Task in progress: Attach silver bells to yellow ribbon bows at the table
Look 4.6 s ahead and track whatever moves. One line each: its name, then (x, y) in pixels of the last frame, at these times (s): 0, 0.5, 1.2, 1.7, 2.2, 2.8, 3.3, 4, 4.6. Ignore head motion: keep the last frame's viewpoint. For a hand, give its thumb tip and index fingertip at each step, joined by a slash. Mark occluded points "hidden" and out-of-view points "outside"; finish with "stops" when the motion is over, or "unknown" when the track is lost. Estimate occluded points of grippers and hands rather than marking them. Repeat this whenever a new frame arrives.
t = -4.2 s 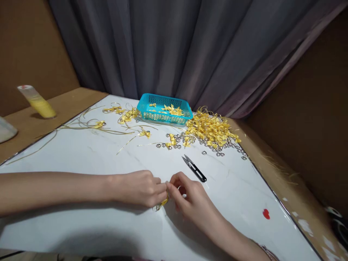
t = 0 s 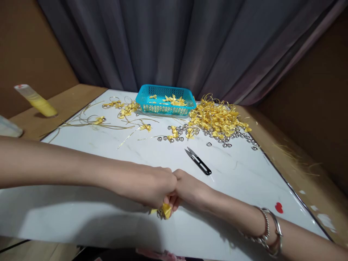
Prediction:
yellow ribbon bow with gold cord loop and silver bell: (165, 211) (163, 210) (163, 201) (166, 209) (165, 204) (166, 201) (166, 203) (166, 205) (168, 205)
left hand: (156, 202)/(161, 213) (150, 201)/(146, 212) (155, 196)/(163, 211) (168, 198)/(174, 215) (159, 194)/(160, 206) (166, 192)/(167, 199) (165, 189)/(165, 196) (164, 190)/(162, 196) (162, 193)/(161, 202)
right hand: (171, 196)/(163, 203) (164, 192)/(161, 204) (171, 192)/(165, 200) (176, 193)/(170, 200) (169, 189)/(168, 199) (172, 195)/(175, 210) (174, 201)/(175, 216) (181, 211)/(161, 203) (180, 209)/(164, 199)

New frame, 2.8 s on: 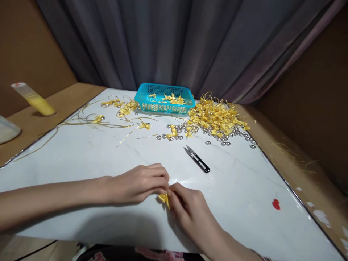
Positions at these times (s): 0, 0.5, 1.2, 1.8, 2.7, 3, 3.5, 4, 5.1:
yellow ribbon bow with gold cord loop and silver bell: (165, 199) (165, 200) (165, 202) (167, 202) (160, 196) (159, 193) (161, 195) (164, 194) (166, 186)
left hand: (165, 189)/(166, 197) (164, 186)/(165, 193) (163, 188)/(162, 193) (161, 191)/(160, 199) (153, 186)/(165, 176) (150, 184)/(162, 174) (153, 183)/(163, 176) (155, 184)/(161, 189) (161, 190)/(167, 186)
right hand: (171, 192)/(174, 207) (173, 198)/(175, 213) (180, 208)/(161, 200) (179, 206)/(164, 197) (179, 194)/(160, 186) (180, 191)/(154, 184) (164, 183)/(160, 190) (172, 178)/(159, 183) (177, 178)/(165, 184)

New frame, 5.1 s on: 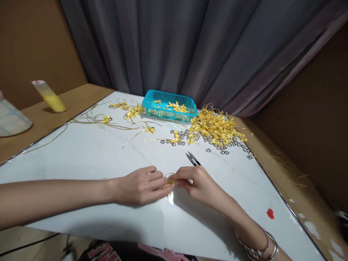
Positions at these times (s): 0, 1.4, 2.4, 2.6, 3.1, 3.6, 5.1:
yellow ribbon bow with gold cord loop and silver bell: (170, 188) (167, 190) (161, 197) (161, 202) (160, 211) (160, 214) (162, 214)
left hand: (165, 191)/(171, 188) (162, 190)/(166, 186) (155, 192)/(157, 200) (156, 194)/(156, 207) (156, 202)/(154, 215) (155, 205)/(156, 215) (147, 221)/(135, 220)
right hand: (180, 181)/(168, 185) (175, 186)/(174, 178) (175, 204)/(165, 199) (173, 205)/(165, 200) (167, 212)/(163, 204) (165, 209)/(166, 197) (174, 188)/(169, 189)

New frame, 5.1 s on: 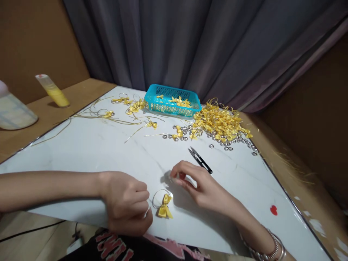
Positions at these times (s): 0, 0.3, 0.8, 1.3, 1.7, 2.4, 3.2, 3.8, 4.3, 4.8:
yellow ribbon bow with gold cord loop and silver bell: (164, 206) (165, 209) (168, 213) (166, 199) (166, 199) (164, 198) (165, 195) (167, 197) (166, 200) (164, 204)
left hand: (150, 212)/(138, 211) (151, 210)/(142, 216) (156, 203)/(164, 211) (157, 198)/(161, 197) (157, 198)/(162, 199) (158, 197)/(157, 197) (159, 197)/(163, 199) (159, 194)/(157, 196) (161, 197)/(162, 201) (158, 200)/(160, 205)
right hand: (176, 182)/(172, 183) (171, 203)/(152, 201) (169, 197)/(162, 205) (170, 192)/(165, 200) (166, 197)/(173, 201) (168, 196)/(170, 203) (163, 192)/(169, 198) (169, 192)/(169, 200) (170, 198)/(170, 203) (171, 210)/(171, 210)

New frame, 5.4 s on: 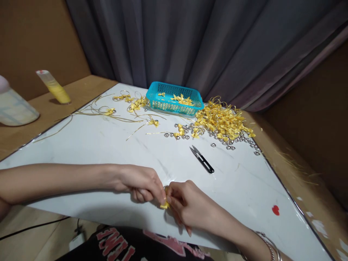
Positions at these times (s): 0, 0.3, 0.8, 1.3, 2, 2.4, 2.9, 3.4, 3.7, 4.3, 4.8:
yellow ribbon bow with gold cord loop and silver bell: (164, 203) (165, 198) (167, 196) (166, 196) (166, 195) (166, 193) (166, 190) (166, 191) (165, 193) (164, 195) (165, 198)
left hand: (166, 205)/(159, 201) (168, 196)/(159, 196) (166, 194)/(168, 197) (160, 194)/(167, 196) (164, 193)/(163, 194) (164, 191)/(164, 191) (164, 188)/(165, 190) (165, 188)/(166, 190) (164, 190)/(166, 193) (161, 190)/(164, 194) (160, 190)/(164, 195)
right hand: (175, 209)/(170, 207) (177, 208)/(171, 207) (172, 202)/(171, 201) (169, 195)/(170, 200) (170, 189)/(170, 196) (173, 193)/(169, 198) (171, 188)/(170, 202) (174, 189)/(169, 199) (174, 190)/(169, 201) (171, 190)/(168, 202) (171, 190)/(168, 203)

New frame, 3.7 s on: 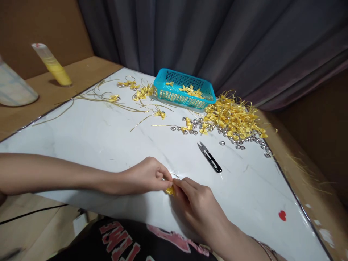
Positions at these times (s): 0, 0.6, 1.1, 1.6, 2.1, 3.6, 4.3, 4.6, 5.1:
yellow ribbon bow with gold cord loop and silver bell: (171, 190) (169, 193) (170, 195) (170, 192) (170, 178) (182, 170) (182, 172) stops
left hand: (169, 187)/(171, 190) (167, 187)/(169, 191) (166, 187)/(169, 192) (168, 185)/(169, 190) (162, 171)/(169, 169) (173, 168)/(180, 169) (172, 167)/(178, 167) (173, 166)/(177, 166) (175, 167)/(173, 170)
right hand: (180, 189)/(174, 198) (177, 188)/(173, 199) (177, 188)/(174, 201) (186, 194)/(169, 193) (182, 173)/(177, 177) (189, 161)/(186, 166) (180, 160)/(187, 162) (178, 159)/(187, 164) (180, 161)/(184, 166)

